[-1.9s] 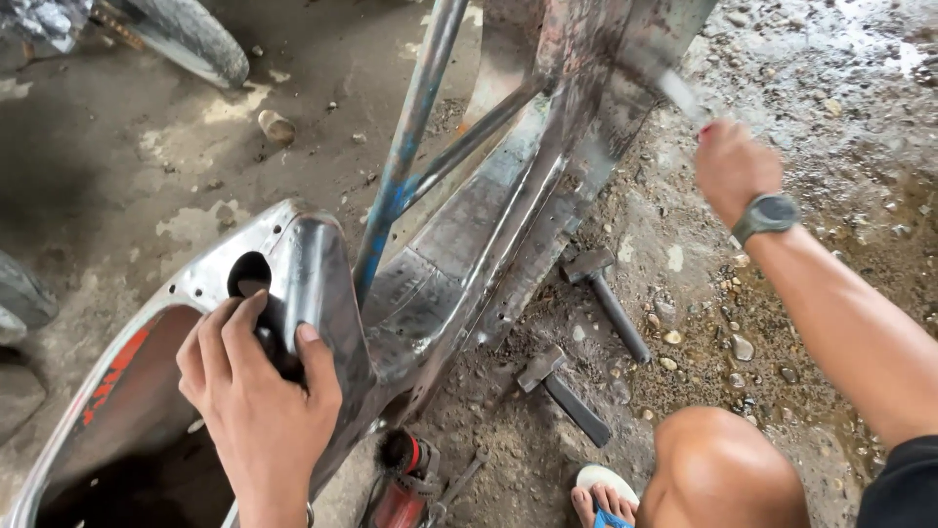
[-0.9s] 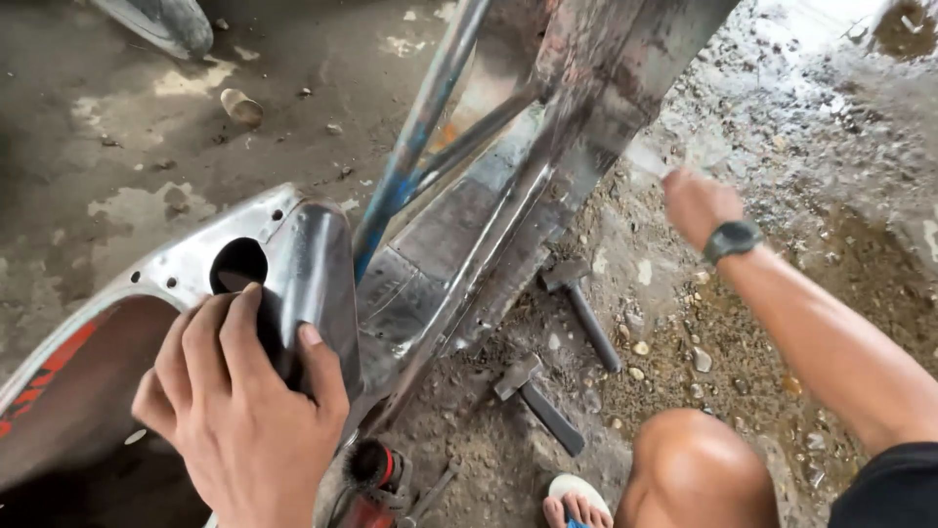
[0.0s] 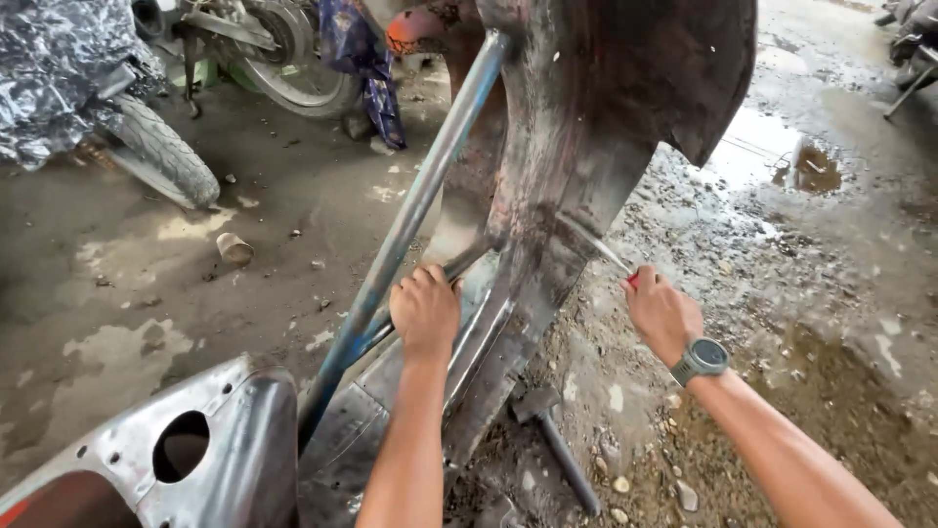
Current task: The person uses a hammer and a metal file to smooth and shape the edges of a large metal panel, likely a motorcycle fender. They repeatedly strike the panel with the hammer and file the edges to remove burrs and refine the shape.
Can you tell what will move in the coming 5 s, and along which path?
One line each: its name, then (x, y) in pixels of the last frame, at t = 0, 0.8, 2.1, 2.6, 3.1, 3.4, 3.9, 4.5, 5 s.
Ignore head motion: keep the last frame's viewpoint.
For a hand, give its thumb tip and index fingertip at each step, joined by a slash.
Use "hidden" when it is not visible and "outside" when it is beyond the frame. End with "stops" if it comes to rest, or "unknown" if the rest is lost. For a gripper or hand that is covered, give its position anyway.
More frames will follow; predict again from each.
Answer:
metal wire brush with red handle: (604, 251) (598, 256) (578, 318) (610, 282) (612, 260) (603, 261) (607, 236) (575, 288) (587, 293)
left hand: (462, 284)/(426, 274) (455, 280)/(429, 285) (462, 287)/(429, 283) (483, 258)/(464, 266) stops
right hand: (620, 293)/(638, 294) (611, 304)/(626, 310) (600, 339)/(622, 346) (616, 262)/(643, 284) (614, 280)/(641, 312) (610, 284)/(626, 314) (607, 279)/(624, 308) (600, 294)/(616, 324) (590, 311)/(606, 344)

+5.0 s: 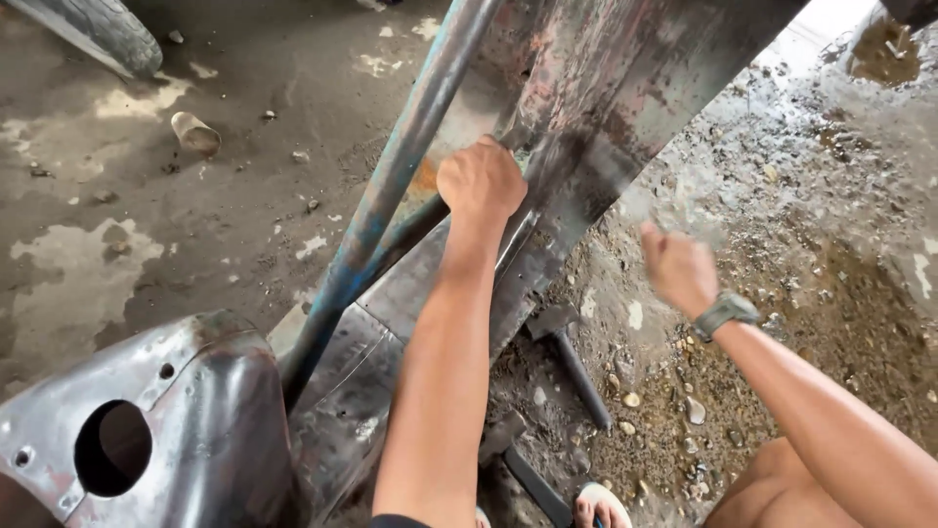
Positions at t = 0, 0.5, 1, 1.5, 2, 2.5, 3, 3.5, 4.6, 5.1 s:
metal wire brush with red handle: (638, 210) (574, 246) (556, 239) (552, 243) (543, 248) (578, 216) (550, 228) (544, 229) (557, 220) (564, 211)
right hand: (640, 233)/(650, 271) (576, 287)/(587, 270) (553, 285)/(563, 264) (550, 289)/(558, 269) (549, 284)/(553, 267) (570, 268)/(574, 250) (550, 258)/(560, 269) (541, 260)/(557, 246) (546, 265)/(564, 236) (553, 258)/(564, 230)

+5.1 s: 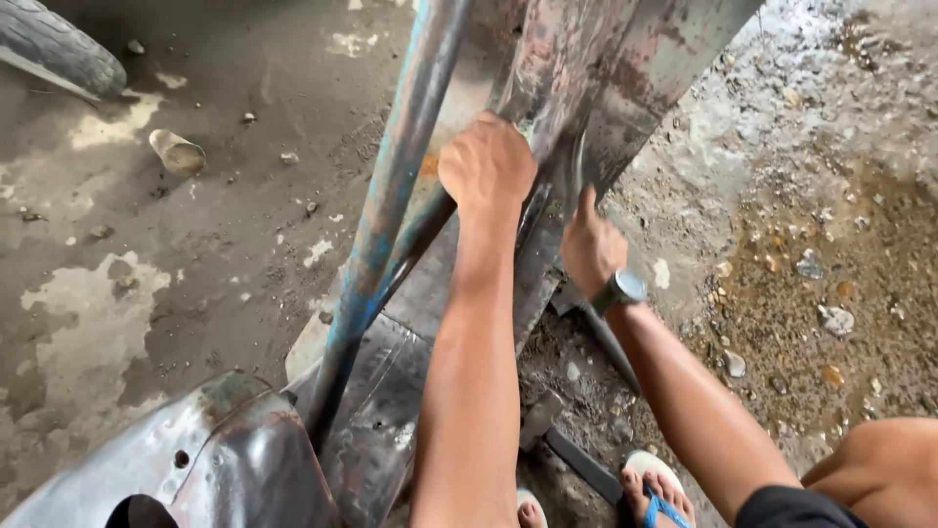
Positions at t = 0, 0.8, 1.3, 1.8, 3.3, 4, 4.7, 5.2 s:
metal wire brush with red handle: (577, 173) (592, 162) (553, 210) (550, 215) (636, 275) (547, 273) (545, 266) (590, 198)
right hand: (571, 225)/(580, 194) (573, 228)/(584, 196) (570, 243)/(571, 216) (569, 251)/(566, 220) (674, 297)/(662, 276) (617, 217)/(612, 201) (583, 282)/(578, 274) (597, 249)/(598, 239)

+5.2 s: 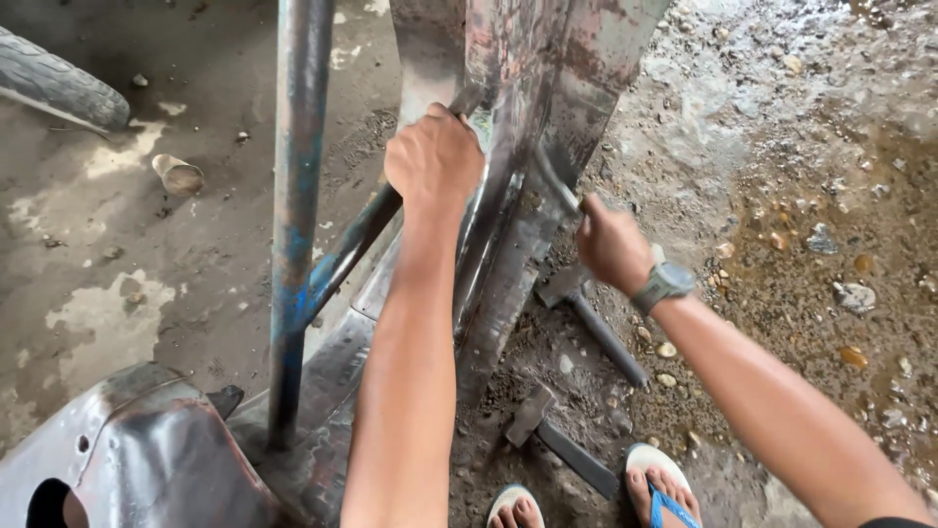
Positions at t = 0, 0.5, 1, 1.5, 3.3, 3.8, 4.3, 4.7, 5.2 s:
metal wire brush with red handle: (560, 186) (510, 271) (532, 223) (505, 281) (508, 309) (481, 370) (478, 343) (499, 298) (489, 353)
right hand: (572, 237)/(573, 227) (543, 260)/(537, 238) (550, 266)/(540, 255) (531, 319)/(519, 298) (513, 350)/(511, 330) (494, 419)/(487, 393) (501, 386)/(490, 345) (516, 343)/(517, 302) (529, 376)/(507, 359)

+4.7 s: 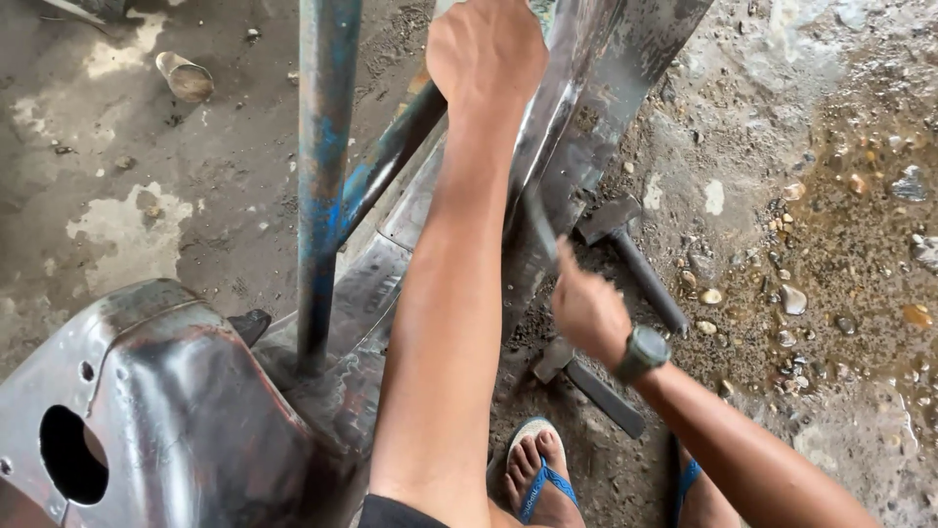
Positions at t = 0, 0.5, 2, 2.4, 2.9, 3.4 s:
metal wire brush with red handle: (542, 229) (526, 288) (546, 219) (552, 210) (555, 281) (541, 285)
left hand: (490, 22)/(506, 51) (489, 7)/(508, 49) (495, 8)/(503, 2) (496, 7)/(504, 2) (484, 16)/(505, 3) (506, 2)/(498, 51)
right hand: (558, 279)/(561, 234) (569, 314)/(545, 295) (560, 263)/(561, 223) (555, 262)/(566, 223) (560, 341)/(564, 291) (568, 327)/(569, 312)

